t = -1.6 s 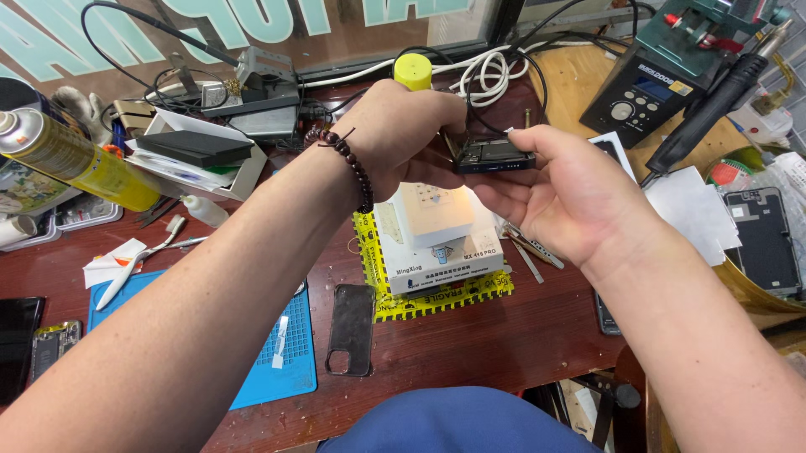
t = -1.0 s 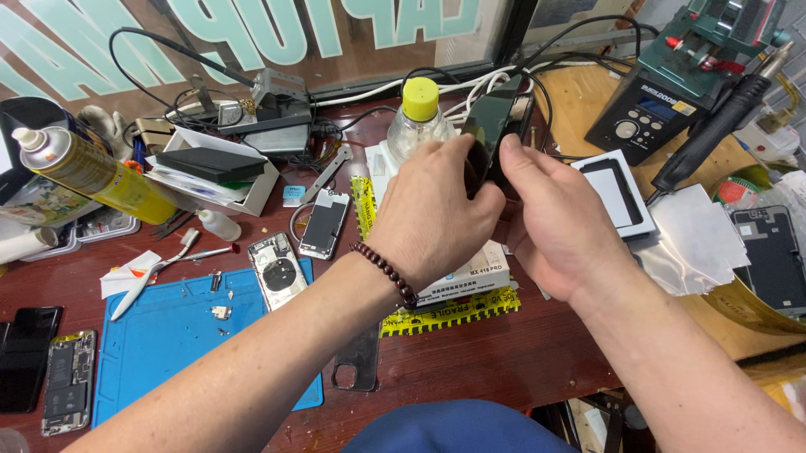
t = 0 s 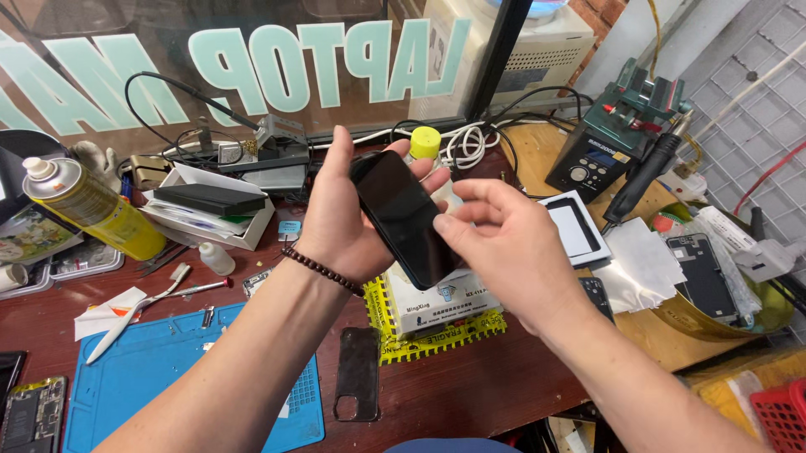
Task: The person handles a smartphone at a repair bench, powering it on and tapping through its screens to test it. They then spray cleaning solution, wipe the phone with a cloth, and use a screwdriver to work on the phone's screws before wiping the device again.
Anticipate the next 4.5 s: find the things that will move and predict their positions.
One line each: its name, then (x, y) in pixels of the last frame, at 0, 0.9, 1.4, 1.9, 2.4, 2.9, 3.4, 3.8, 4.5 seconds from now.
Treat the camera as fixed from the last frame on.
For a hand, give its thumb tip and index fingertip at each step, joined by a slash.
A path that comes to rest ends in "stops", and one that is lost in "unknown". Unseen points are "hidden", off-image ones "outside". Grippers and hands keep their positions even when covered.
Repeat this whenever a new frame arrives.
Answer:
black smartphone: (404, 219) (367, 241) (348, 251) (355, 229) (376, 247) (389, 255) (401, 238) (403, 243) (413, 252)
left hand: (335, 131)/(409, 144) (287, 158)/(351, 166) (331, 198)/(336, 169) (328, 188)/(341, 153) (340, 217)/(349, 209) (357, 232)/(368, 222) (376, 239)/(386, 234) (382, 242)/(391, 240) (389, 254)/(397, 242)
right hand: (442, 221)/(449, 186) (384, 295)/(368, 233) (355, 294)/(337, 230) (379, 240)/(362, 231) (399, 239)/(386, 238) (408, 251)/(404, 247) (433, 231)/(417, 245) (437, 238)/(412, 244) (429, 219)/(421, 212)

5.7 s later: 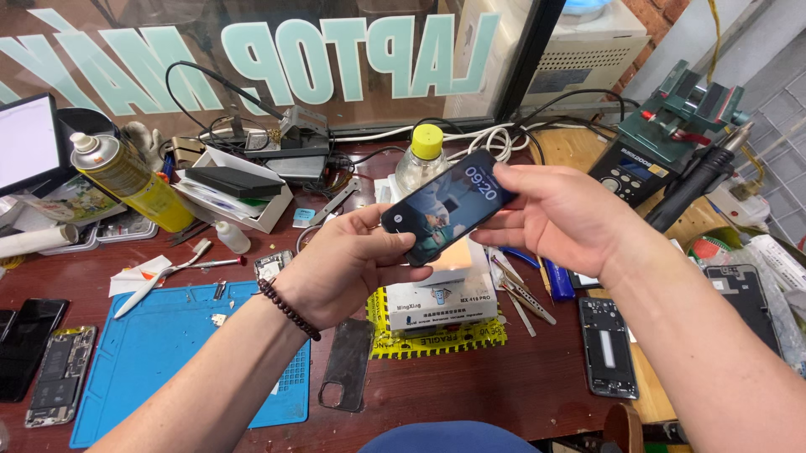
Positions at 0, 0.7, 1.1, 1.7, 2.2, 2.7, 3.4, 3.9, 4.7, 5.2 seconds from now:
black smartphone: (451, 208) (437, 220) (447, 207) (444, 204) (448, 200) (449, 203) (451, 203) (449, 205) (513, 189) (450, 202)
left hand: (407, 234)/(423, 220) (402, 196)/(443, 208) (418, 187)/(467, 193) (410, 187)/(464, 197) (418, 187)/(467, 195) (416, 190)/(461, 192) (420, 191)/(462, 193) (419, 191)/(462, 197) (440, 160)/(486, 179) (420, 179)/(465, 191)
right hand: (498, 168)/(476, 179) (462, 218)/(443, 218) (443, 266)/(451, 179) (487, 204)/(454, 189) (457, 254)/(460, 184) (468, 224)/(461, 184) (455, 236)/(463, 181) (475, 206)/(457, 187) (527, 212)/(485, 183) (477, 171)/(487, 119)

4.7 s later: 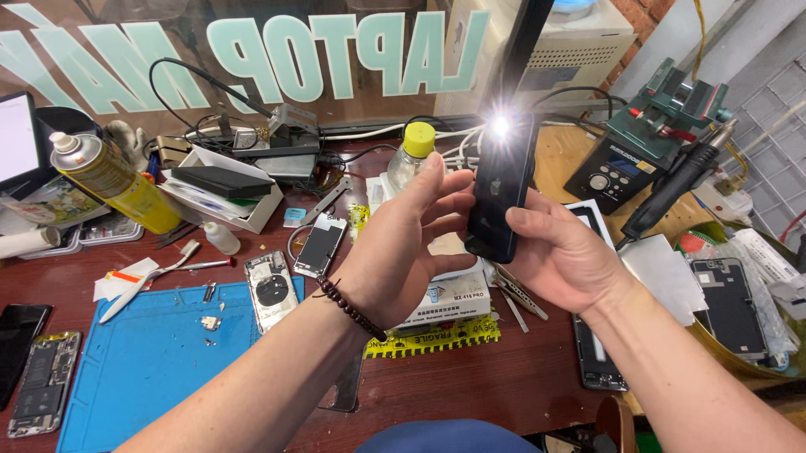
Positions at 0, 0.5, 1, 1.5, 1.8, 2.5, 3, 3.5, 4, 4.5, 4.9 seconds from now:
black smartphone: (501, 189) (439, 202) (417, 182) (429, 187) (423, 184) (424, 183) (422, 182) (430, 187) (424, 190) (431, 189) (426, 195)
left hand: (429, 160)/(475, 178) (409, 179)/(454, 190) (380, 162)/(430, 170) (392, 165)/(438, 172) (391, 164)/(437, 172) (392, 165)/(438, 168) (389, 164)/(438, 168) (396, 167)/(449, 180) (389, 170)/(441, 176) (396, 172)/(445, 178) (390, 177)/(434, 182)
right hand: (515, 211)/(473, 183) (466, 171)/(475, 120) (460, 222)/(455, 194) (465, 162)/(459, 127) (451, 208)/(452, 197) (452, 217)/(425, 186) (451, 213)/(432, 182) (471, 191)/(457, 175) (469, 195)/(450, 183) (456, 219)/(478, 152) (453, 204)/(451, 157)

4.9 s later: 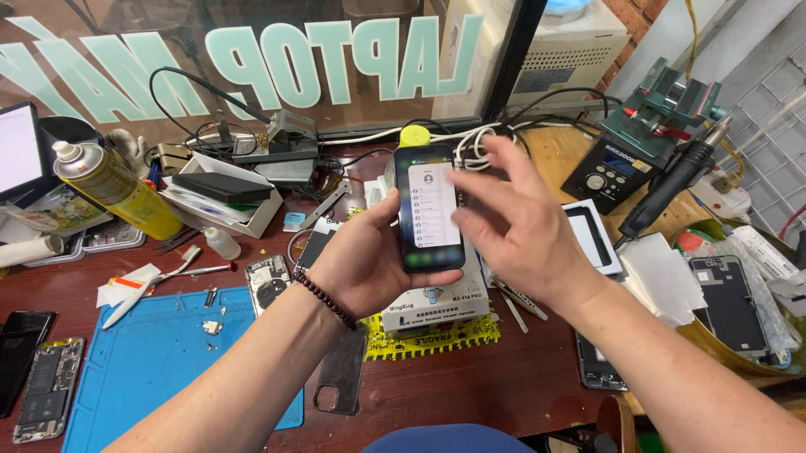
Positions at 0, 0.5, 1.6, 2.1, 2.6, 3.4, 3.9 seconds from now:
left hand: (394, 191)/(437, 194) (396, 193)/(441, 199) (399, 192)/(440, 194) (398, 188)/(443, 191) (395, 189)/(439, 190) (401, 183)/(448, 181) (419, 244)/(449, 203)
right hand: (456, 218)/(454, 172) (443, 237)/(429, 205) (451, 247)/(462, 170) (443, 244)/(449, 186) (467, 203)/(448, 186) (481, 207)/(461, 186) (477, 214)/(459, 190)

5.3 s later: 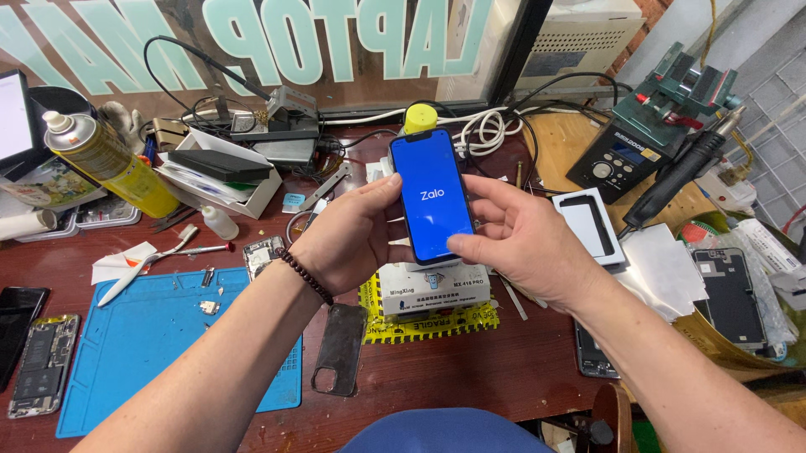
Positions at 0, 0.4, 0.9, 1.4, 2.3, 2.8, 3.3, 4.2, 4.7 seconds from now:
right hand: (453, 242)/(450, 181) (464, 229)/(459, 167) (470, 218)/(462, 162) (468, 236)/(458, 163) (472, 232)/(461, 160) (479, 188)/(463, 158) (465, 215)/(458, 163) (474, 197)/(452, 167) (448, 222)/(451, 169)

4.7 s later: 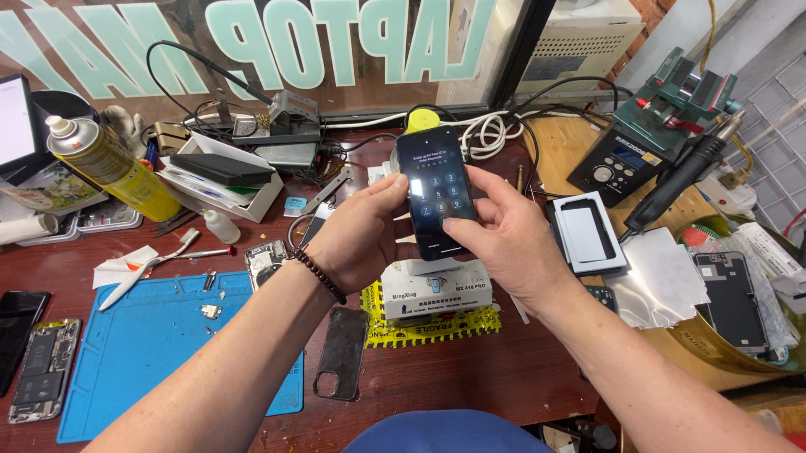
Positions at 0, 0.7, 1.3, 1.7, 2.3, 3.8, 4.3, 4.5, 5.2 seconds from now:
left hand: (401, 178)/(431, 180) (403, 177)/(432, 178) (403, 175)/(436, 178) (406, 178)/(439, 174) (407, 180)/(436, 174) (404, 172)/(436, 170) (403, 172)/(437, 170) (407, 174)/(439, 169) (409, 194)/(436, 175)
right hand: (449, 226)/(452, 172) (445, 222)/(455, 168) (465, 200)/(451, 171) (470, 198)/(454, 170) (455, 213)/(449, 169) (447, 256)/(453, 161) (453, 245)/(451, 162) (436, 245)/(450, 160) (484, 196)/(459, 175)

